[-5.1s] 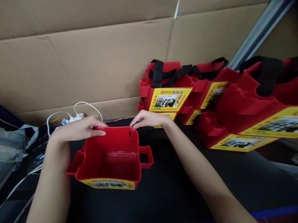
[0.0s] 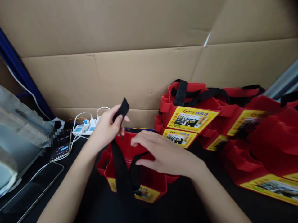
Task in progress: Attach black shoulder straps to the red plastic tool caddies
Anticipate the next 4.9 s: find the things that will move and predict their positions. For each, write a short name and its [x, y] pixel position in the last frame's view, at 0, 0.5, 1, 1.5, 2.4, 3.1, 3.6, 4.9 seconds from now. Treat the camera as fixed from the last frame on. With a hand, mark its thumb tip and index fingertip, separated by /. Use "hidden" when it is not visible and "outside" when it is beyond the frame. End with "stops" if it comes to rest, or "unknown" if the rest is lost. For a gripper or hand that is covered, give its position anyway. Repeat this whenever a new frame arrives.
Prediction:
red plastic tool caddy: [137, 167] [135, 164] [136, 168] [137, 171] [137, 173] [138, 172] [137, 173] [139, 179]
black shoulder strap: [121, 167] [132, 185] [142, 187] [139, 194] [139, 194] [145, 198] [137, 209] [126, 167]
left hand: [126, 115]/[130, 116] [118, 137]/[113, 141] [119, 136]/[116, 140] [122, 139]/[117, 150] [124, 137]/[120, 146] [123, 137]/[121, 141] [119, 142]/[120, 144] [124, 146]/[119, 153]
right hand: [139, 156]/[133, 146] [139, 156]/[134, 156] [147, 142]/[140, 141] [144, 142]/[145, 147] [141, 136]/[137, 142] [137, 136]/[130, 132] [136, 130]/[134, 131] [142, 143]/[131, 140]

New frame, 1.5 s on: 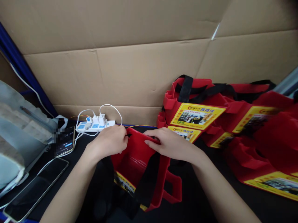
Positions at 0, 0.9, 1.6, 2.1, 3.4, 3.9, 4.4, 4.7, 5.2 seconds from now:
red plastic tool caddy: [141, 167] [142, 168] [143, 168] [141, 169] [144, 175] [143, 170] [140, 172] [139, 172] [142, 167]
black shoulder strap: [144, 189] [143, 189] [150, 193] [142, 203] [131, 163] [122, 149] [113, 155] [111, 172] [89, 150]
left hand: [126, 136]/[121, 146] [128, 133]/[124, 142] [126, 134]/[125, 138] [123, 139]/[124, 141] [128, 143]/[124, 149] [119, 107]/[128, 107] [121, 126]/[124, 130] [125, 132]/[127, 130] [99, 128]/[94, 131]
right hand: [149, 139]/[150, 144] [145, 133]/[141, 139] [140, 133]/[133, 129] [140, 127]/[137, 128] [147, 140]/[135, 137] [145, 139]/[136, 118] [132, 126]/[128, 129] [137, 130]/[129, 129] [145, 136]/[142, 130]

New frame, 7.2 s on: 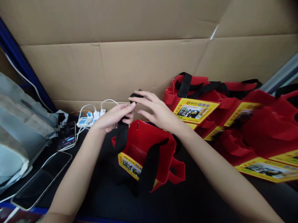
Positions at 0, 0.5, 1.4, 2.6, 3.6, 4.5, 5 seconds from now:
red plastic tool caddy: [145, 156] [146, 155] [149, 152] [148, 153] [149, 152] [149, 151] [146, 151]
black shoulder strap: [135, 180] [141, 181] [150, 173] [143, 166] [142, 140] [147, 133] [147, 133]
left hand: [138, 104]/[133, 112] [135, 124]/[130, 130] [133, 131]/[131, 134] [131, 128]/[129, 132] [129, 127]/[127, 130] [140, 128]/[140, 128] [138, 127]/[141, 127]
right hand: [139, 111]/[131, 96] [141, 118]/[138, 110] [149, 119]/[146, 120] [149, 120]/[149, 121] [150, 120]/[146, 119] [162, 133]/[156, 127] [168, 132]/[158, 124]

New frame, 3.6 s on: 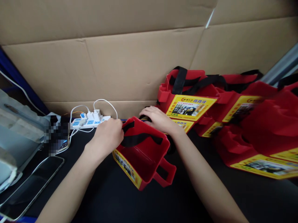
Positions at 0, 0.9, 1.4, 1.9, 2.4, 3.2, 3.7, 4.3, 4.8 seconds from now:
red plastic tool caddy: [142, 153] [140, 153] [137, 153] [137, 152] [135, 152] [140, 155] [145, 151] [144, 148] [150, 149]
black shoulder strap: [135, 140] [139, 133] [139, 133] [136, 135] [121, 130] [116, 145] [109, 130] [106, 100] [82, 130]
left hand: [120, 127]/[119, 131] [132, 128]/[132, 128] [130, 128]/[132, 127] [131, 131]/[131, 131] [117, 133]/[124, 118] [105, 146]/[107, 148] [92, 127]/[97, 121] [94, 91]/[95, 98] unknown
right hand: [144, 119]/[139, 118] [154, 133]/[148, 127] [160, 132]/[151, 123] [148, 136]/[141, 129] [150, 141]/[151, 141] [152, 137]/[161, 143] [154, 133]/[168, 135] [156, 130]/[167, 134] [159, 131]/[172, 134]

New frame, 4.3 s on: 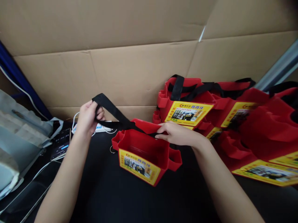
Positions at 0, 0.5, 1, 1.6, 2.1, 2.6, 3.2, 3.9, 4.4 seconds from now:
red plastic tool caddy: [144, 153] [150, 154] [150, 155] [141, 163] [141, 163] [141, 163] [147, 158] [145, 161] [145, 160]
black shoulder strap: [108, 107] [84, 136] [87, 130] [86, 133] [67, 151] [76, 177] [126, 178] [131, 174] [135, 174]
right hand: [156, 135]/[167, 140] [159, 136]/[171, 140] [160, 140]/[166, 144] [104, 139]/[107, 134] [95, 145]/[91, 140] [113, 113]/[110, 119] [136, 122]/[134, 122] [140, 128]/[134, 126] [146, 125]/[139, 121]

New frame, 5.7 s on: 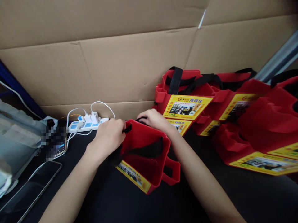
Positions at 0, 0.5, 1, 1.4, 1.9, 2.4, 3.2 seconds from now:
red plastic tool caddy: [144, 157] [140, 156] [135, 158] stops
black shoulder strap: [135, 152] [141, 138] [129, 144] [131, 143] [133, 138] [134, 141] [141, 148]
left hand: [120, 131]/[122, 132] [122, 128]/[124, 128] [125, 124]/[126, 123] [118, 136]/[127, 133] [126, 136]/[127, 136] [128, 138]/[123, 136] [132, 145]/[114, 140]
right hand: [143, 119]/[138, 119] [139, 118]/[134, 118] [141, 144]/[143, 152] [143, 143]/[142, 149] [143, 138]/[143, 140] [144, 145]/[141, 144] [137, 126]/[129, 122]

